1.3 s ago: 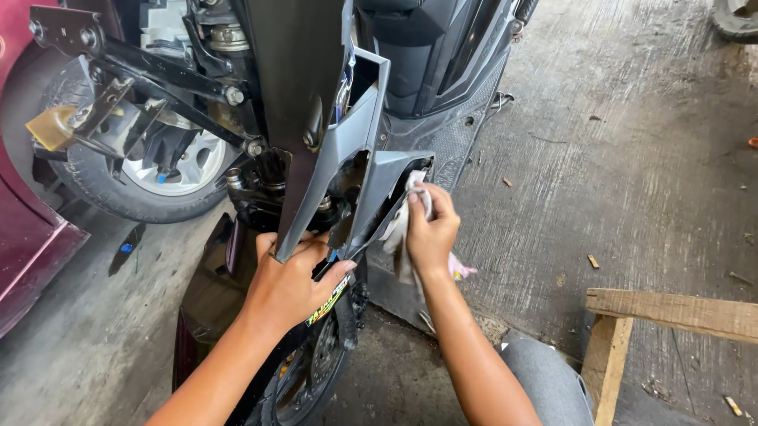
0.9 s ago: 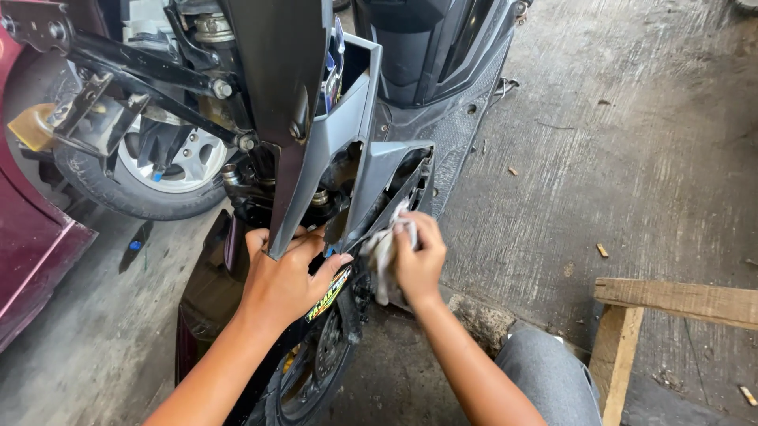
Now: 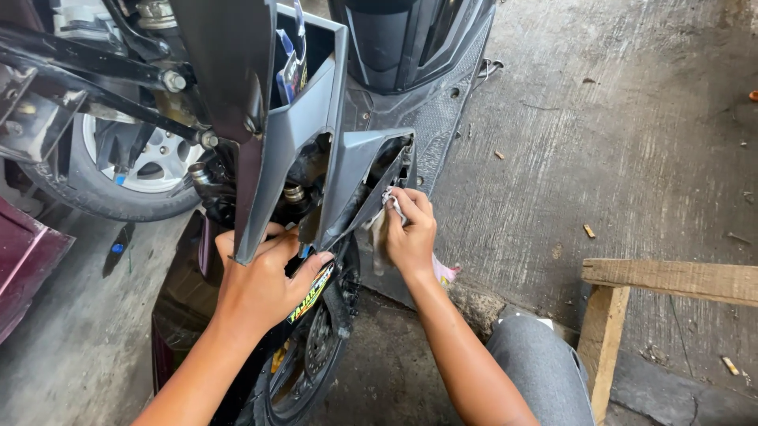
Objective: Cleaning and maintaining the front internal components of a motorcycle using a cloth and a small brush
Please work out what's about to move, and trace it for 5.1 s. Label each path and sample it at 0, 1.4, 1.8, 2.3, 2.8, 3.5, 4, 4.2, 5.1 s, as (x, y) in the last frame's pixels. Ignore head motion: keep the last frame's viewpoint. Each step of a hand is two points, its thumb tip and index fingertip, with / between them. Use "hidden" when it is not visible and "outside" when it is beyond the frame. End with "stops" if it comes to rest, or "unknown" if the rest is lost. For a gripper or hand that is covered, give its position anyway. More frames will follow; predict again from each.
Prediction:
white and pink cleaning cloth: (384, 225) (387, 207) (395, 239) (394, 189) (435, 318) (399, 256) (404, 229) (392, 245) (373, 254)
orange toothbrush: hidden (412, 333) (412, 333) (412, 333) (404, 292) (392, 239) (379, 193) (356, 192) (327, 186)
left hand: (321, 256)/(303, 250) (311, 256)/(294, 248) (310, 257)/(297, 244) (302, 259)/(298, 236) (307, 270)/(290, 230) (311, 269)/(289, 227) (311, 262)/(298, 240) (310, 260)/(298, 242) (304, 264)/(294, 243)
right hand: (388, 203)/(386, 191) (392, 190)/(389, 182) (390, 151)/(392, 148) (391, 137)/(402, 139) (421, 306)/(431, 301) (401, 255)/(408, 242) (414, 208)/(401, 213) (391, 207)/(386, 221) (371, 204)/(356, 229)

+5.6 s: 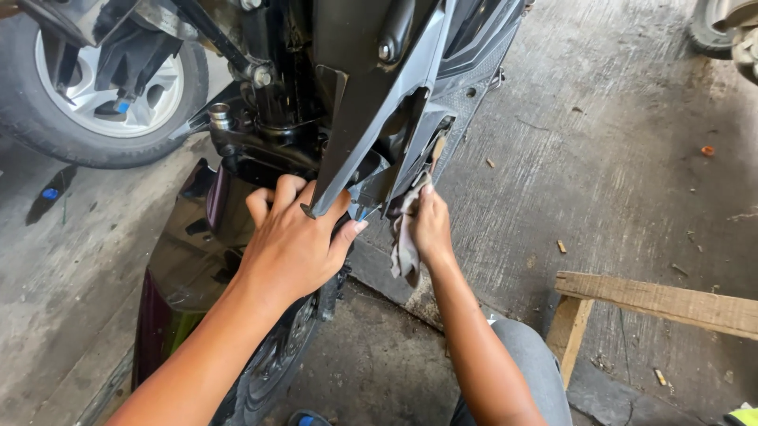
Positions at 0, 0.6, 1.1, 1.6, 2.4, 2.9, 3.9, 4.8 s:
white and pink cleaning cloth: (406, 237) (423, 227) (458, 224) (454, 162) (449, 150) (546, 133) (433, 245) (393, 332)
orange toothbrush: (435, 160) (460, 149) (473, 143) (464, 144) (463, 129) (453, 152) (438, 185) (370, 286)
left hand: (355, 227)/(347, 205) (357, 230)/(346, 206) (363, 222)/(346, 204) (364, 221)/(347, 204) (359, 221)/(346, 199) (357, 226)/(347, 202) (359, 223)/(346, 196) (388, 320)/(390, 307)
right hand: (421, 187)/(399, 210) (445, 177)/(418, 196) (466, 169)/(456, 194) (471, 155)/(485, 169) (473, 135)/(494, 147) (450, 149)/(479, 148) (427, 203)/(414, 227) (388, 362)/(398, 317)

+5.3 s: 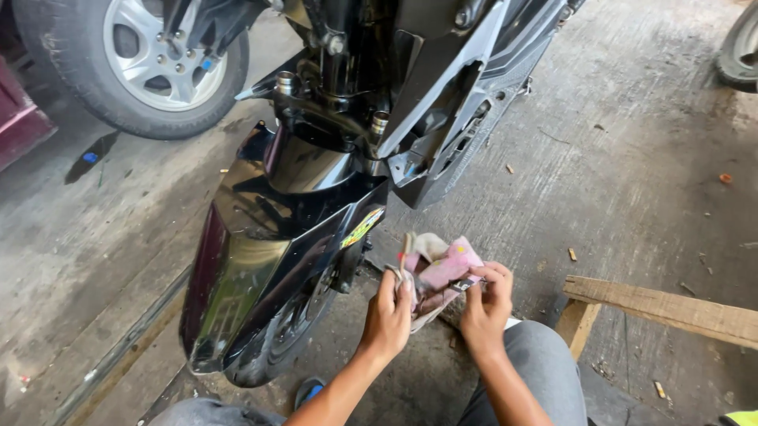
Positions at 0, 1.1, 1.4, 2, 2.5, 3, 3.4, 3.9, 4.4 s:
white and pink cleaning cloth: (438, 272) (362, 255) (369, 239) (470, 174) (458, 216) (446, 197) (370, 252) (362, 239) (402, 248)
orange toothbrush: (405, 254) (338, 275) (310, 284) (413, 198) (414, 212) (402, 225) (267, 172) (269, 172) (244, 173)
left hand: (407, 286)/(410, 287) (315, 323)/(311, 288) (281, 311)/(279, 301) (373, 228)/(371, 217) (370, 232)/(378, 221) (369, 238)/(367, 230) (246, 230)/(246, 206) (257, 224)/(251, 200) (239, 221)/(224, 198)
right hand: (470, 284)/(472, 271) (393, 196)/(411, 158) (442, 210)/(411, 177) (468, 171)/(470, 142) (479, 189)/(481, 168) (457, 190)/(450, 179) (375, 204)/(364, 174) (384, 209)/(370, 179) (441, 219)/(431, 215)

